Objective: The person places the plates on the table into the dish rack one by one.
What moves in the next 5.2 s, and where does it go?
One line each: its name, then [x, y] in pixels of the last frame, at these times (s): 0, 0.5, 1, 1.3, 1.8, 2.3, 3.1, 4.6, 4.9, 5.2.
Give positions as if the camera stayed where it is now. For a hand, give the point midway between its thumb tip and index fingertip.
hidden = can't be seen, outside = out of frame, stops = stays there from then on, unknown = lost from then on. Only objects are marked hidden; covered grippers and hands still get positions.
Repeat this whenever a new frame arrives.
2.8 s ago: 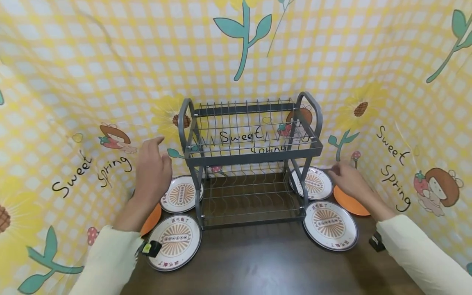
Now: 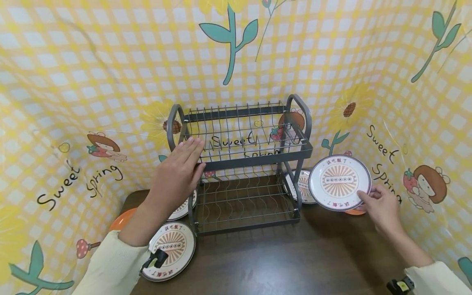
white plate with orange sunburst pattern: [340, 183] [350, 159] [356, 138] [357, 127] [357, 104] [349, 81] [301, 86] [293, 106] stops
right hand: [350, 192] [358, 172] [365, 153] [367, 142] [366, 122] [358, 102] [313, 99] [294, 110] [291, 118] [290, 138]

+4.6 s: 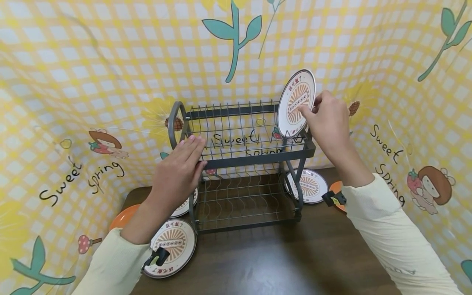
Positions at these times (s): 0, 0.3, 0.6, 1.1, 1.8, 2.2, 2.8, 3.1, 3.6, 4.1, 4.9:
white plate with orange sunburst pattern: [170, 247] [170, 247] [170, 247] [170, 247] [170, 247] [170, 247] [169, 247] [169, 248] [167, 250] [152, 238] [142, 205]
left hand: [199, 151] [199, 151] [199, 151] [199, 151] [153, 188] [134, 245] [134, 262] [136, 262] [136, 261] [115, 247] [102, 210]
right hand: [297, 108] [294, 117] [292, 137] [297, 150] stops

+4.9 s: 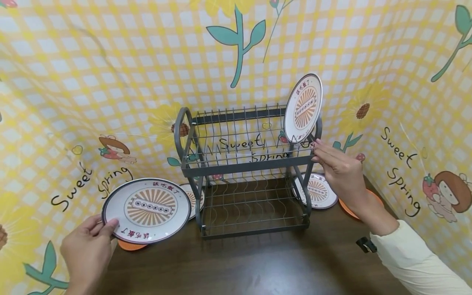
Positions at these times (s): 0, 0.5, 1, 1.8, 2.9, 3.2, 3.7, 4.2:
white plate with orange sunburst pattern: [147, 211] [156, 195] [182, 181] [226, 165] [262, 145] [280, 121] [294, 93] [291, 88]
left hand: [110, 214] [117, 197] [144, 181] [187, 167] [194, 155] [201, 157] stops
right hand: [304, 153] [304, 153] [305, 152] [263, 158] [280, 157] [294, 140] [305, 117] [298, 112]

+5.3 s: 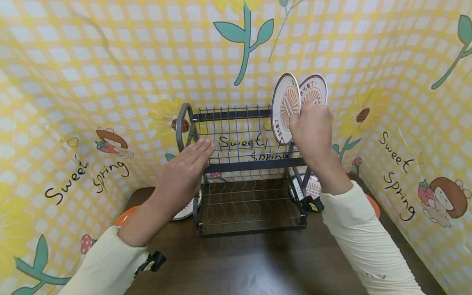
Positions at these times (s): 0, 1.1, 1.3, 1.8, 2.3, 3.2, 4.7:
right hand: [290, 119] [299, 114] [293, 116] [306, 115] [326, 169] [319, 205] [315, 202]

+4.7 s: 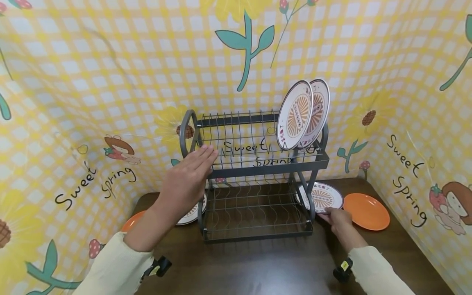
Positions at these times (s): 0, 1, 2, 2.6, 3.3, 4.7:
white plate with orange sunburst pattern: [321, 197] [334, 190] [351, 172] [362, 166] [372, 173] [344, 150]
right hand: [322, 207] [337, 197] [359, 181] [371, 178] [388, 184] [363, 168]

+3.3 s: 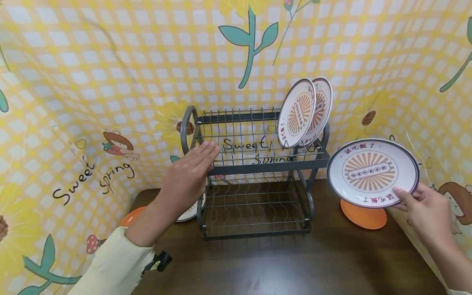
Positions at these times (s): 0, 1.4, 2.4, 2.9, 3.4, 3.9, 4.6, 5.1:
white plate with orange sunburst pattern: [372, 173] [346, 149] [305, 87] [286, 90] [280, 107] [283, 113] stops
right hand: [387, 184] [364, 167] [318, 101] [292, 100] [286, 111] [286, 114] [292, 105] [305, 107]

